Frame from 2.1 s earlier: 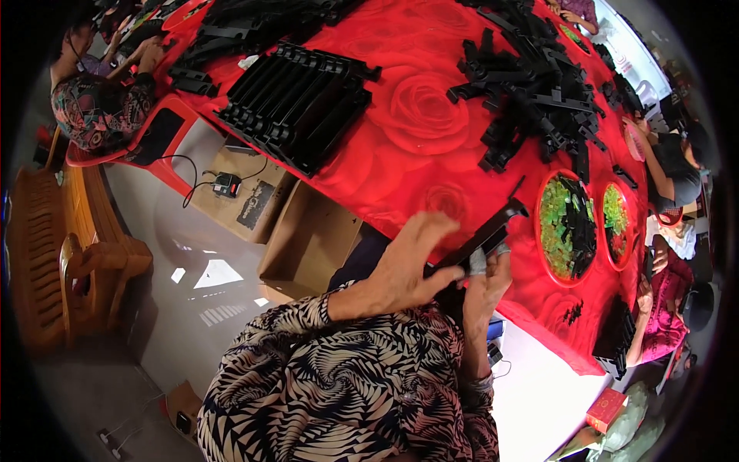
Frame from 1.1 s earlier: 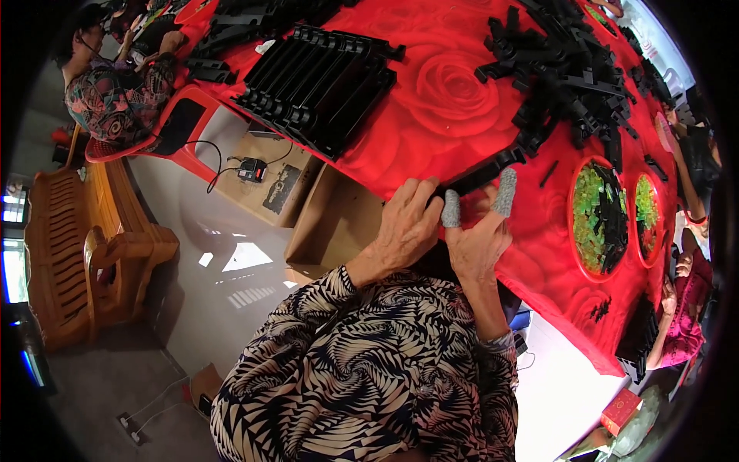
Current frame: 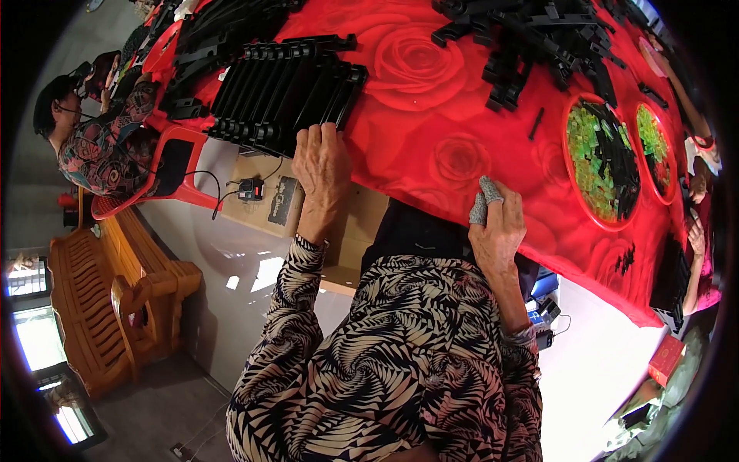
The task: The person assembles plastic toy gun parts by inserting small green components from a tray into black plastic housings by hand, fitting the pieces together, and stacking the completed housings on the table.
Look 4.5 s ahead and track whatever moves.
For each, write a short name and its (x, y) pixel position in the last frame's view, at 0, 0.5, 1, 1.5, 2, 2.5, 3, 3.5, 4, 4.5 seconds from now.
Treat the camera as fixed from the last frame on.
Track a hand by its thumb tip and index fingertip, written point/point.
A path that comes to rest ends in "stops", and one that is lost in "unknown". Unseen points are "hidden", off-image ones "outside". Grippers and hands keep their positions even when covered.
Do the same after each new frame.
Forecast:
long black plastic housing: (506, 75) (506, 75) (506, 75) (500, 77) (482, 135) (474, 163) (496, 183) (491, 185) (475, 172) (483, 190)
left hand: (338, 134)/(333, 134) (335, 131)/(330, 128) (458, 135)/(447, 121) (492, 119)/(487, 98) (459, 197)/(458, 181) (474, 234)/(467, 219) (460, 193)/(464, 148) (441, 199)/(436, 178) (440, 196)/(432, 179) (447, 240)/(442, 218)
right hand: (484, 202)/(488, 193) (481, 207)/(485, 204) (479, 206)/(484, 201) (475, 208)/(481, 201) (486, 214)/(489, 197) (477, 255)/(485, 209) (512, 229)/(525, 211) (542, 202)/(553, 179) (578, 229)/(590, 218) (590, 220)/(595, 200)

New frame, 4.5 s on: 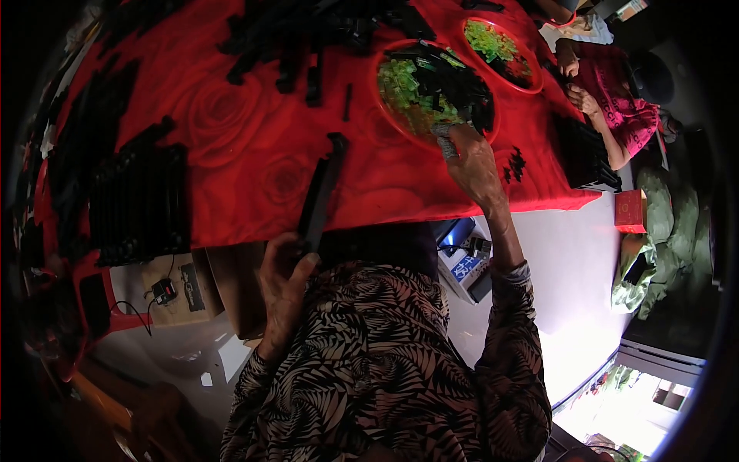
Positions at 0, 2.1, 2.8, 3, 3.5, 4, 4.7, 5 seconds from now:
long black plastic housing: (320, 194) (346, 218) (348, 212) (346, 213) (345, 212) (347, 212) (346, 216) (348, 218)
left hand: (313, 256)/(300, 239) (326, 243)/(341, 229) (336, 235)/(346, 225) stops
right hand: (451, 154)/(445, 134) (409, 119)/(404, 109) (371, 210)/(372, 187) (358, 217)/(361, 201) (368, 228)/(362, 211) (370, 231)/(362, 216) (360, 237)/(356, 225) (357, 236)/(355, 219)

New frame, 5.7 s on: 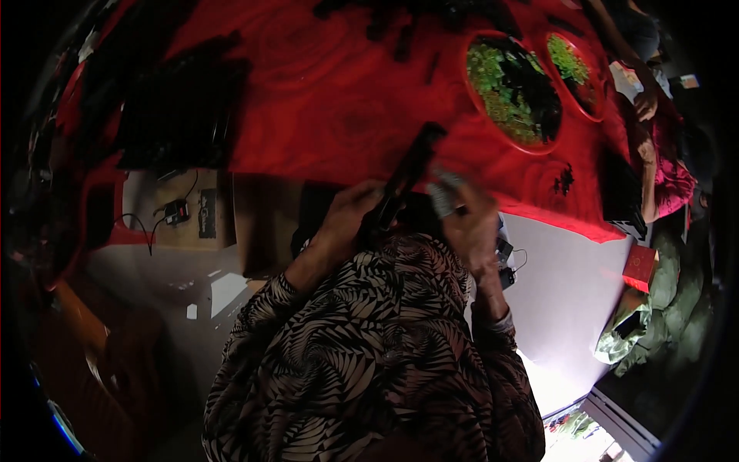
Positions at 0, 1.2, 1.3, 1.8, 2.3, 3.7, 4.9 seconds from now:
long black plastic housing: (405, 179) (384, 214) (384, 219) (383, 236) (382, 225) (386, 161) (391, 153)
left hand: (383, 191)/(396, 192) (369, 227)/(365, 208) (366, 232)/(367, 213) (364, 247)/(367, 232) (365, 238)/(368, 220) (373, 186)/(399, 194) (367, 181)/(389, 187)
right hand: (431, 194)/(438, 171) (417, 234)/(401, 204) (411, 239)/(397, 208) (405, 259)/(398, 231) (419, 234)/(405, 209) (419, 147)/(416, 121) (500, 146)/(512, 139)

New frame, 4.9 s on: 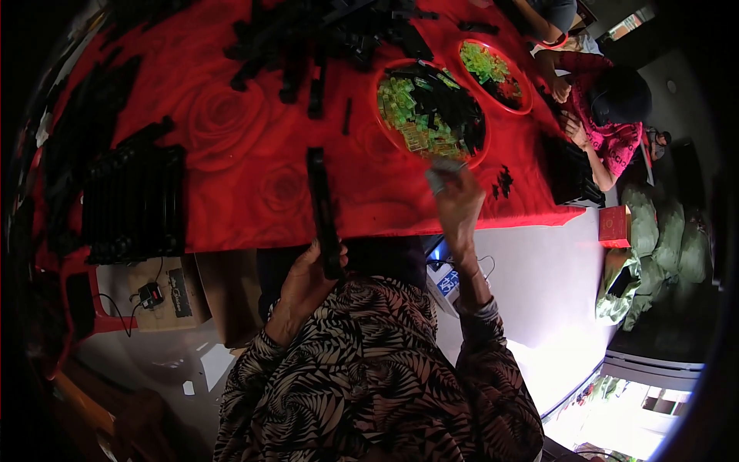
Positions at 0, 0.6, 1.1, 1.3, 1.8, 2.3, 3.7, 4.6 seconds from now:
small black plastic insert: hidden hidden hidden (469, 142) (410, 190) (351, 254) (350, 265) (347, 253)
left hand: (312, 241)/(334, 241) (312, 240)/(333, 240) (312, 240)/(336, 239) (311, 245)/(337, 246) (294, 268)/(322, 271) (338, 254)/(350, 256) (340, 273)/(341, 264) (341, 266)/(337, 258)
right hand: (428, 174)/(438, 164) (447, 145)/(443, 126) (453, 137)/(441, 113) (455, 137)/(456, 113) (456, 179)/(412, 149) (365, 256)/(347, 221) (358, 266)/(350, 244) (355, 261)/(350, 241)

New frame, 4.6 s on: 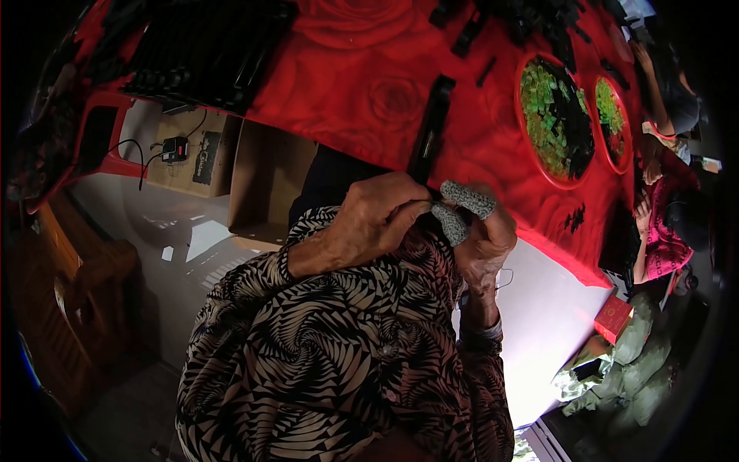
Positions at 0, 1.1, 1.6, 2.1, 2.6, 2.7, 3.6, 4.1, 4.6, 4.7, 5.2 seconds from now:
long black plastic housing: (431, 133) (416, 152) (399, 163) (398, 163) (400, 163) (400, 164) (412, 154) (409, 150) (413, 150) (411, 152) (423, 151)
left hand: (422, 208)/(423, 197) (389, 192)/(399, 175) (374, 185)/(388, 171) (376, 187)/(389, 174) (378, 188)/(389, 170) (378, 189)/(389, 169) (380, 172)/(372, 166) (385, 173)/(378, 171) (394, 171)/(385, 170) stops
right hand: (438, 210)/(449, 189) (448, 142)/(441, 107) (430, 152)/(431, 124) (427, 160)/(429, 130) (429, 163)/(430, 130) (430, 165)/(430, 130) (427, 168)/(429, 126) (417, 169)/(422, 129) (418, 172)/(420, 146) (416, 173)/(419, 146) (478, 141)/(492, 121)

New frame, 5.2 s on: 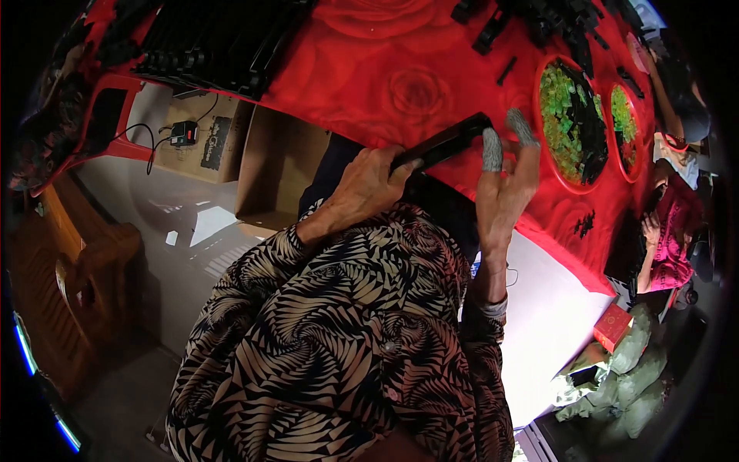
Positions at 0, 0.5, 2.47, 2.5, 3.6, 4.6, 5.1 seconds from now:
long black plastic housing: (439, 146) (444, 156) (475, 164) (476, 162) (410, 158) (406, 171) (412, 185)
left hand: (412, 165)/(402, 166) (426, 182)/(424, 181) (441, 188)/(446, 164) (437, 192)/(446, 163) (405, 138)/(398, 127) (446, 138)/(431, 114) (458, 165)/(453, 143)
right hand: (496, 139)/(511, 120) (477, 123)/(480, 105) (523, 146)/(533, 125) (529, 146)/(538, 124) (459, 194)/(445, 165) (407, 159)/(384, 161) (413, 174)/(394, 161)

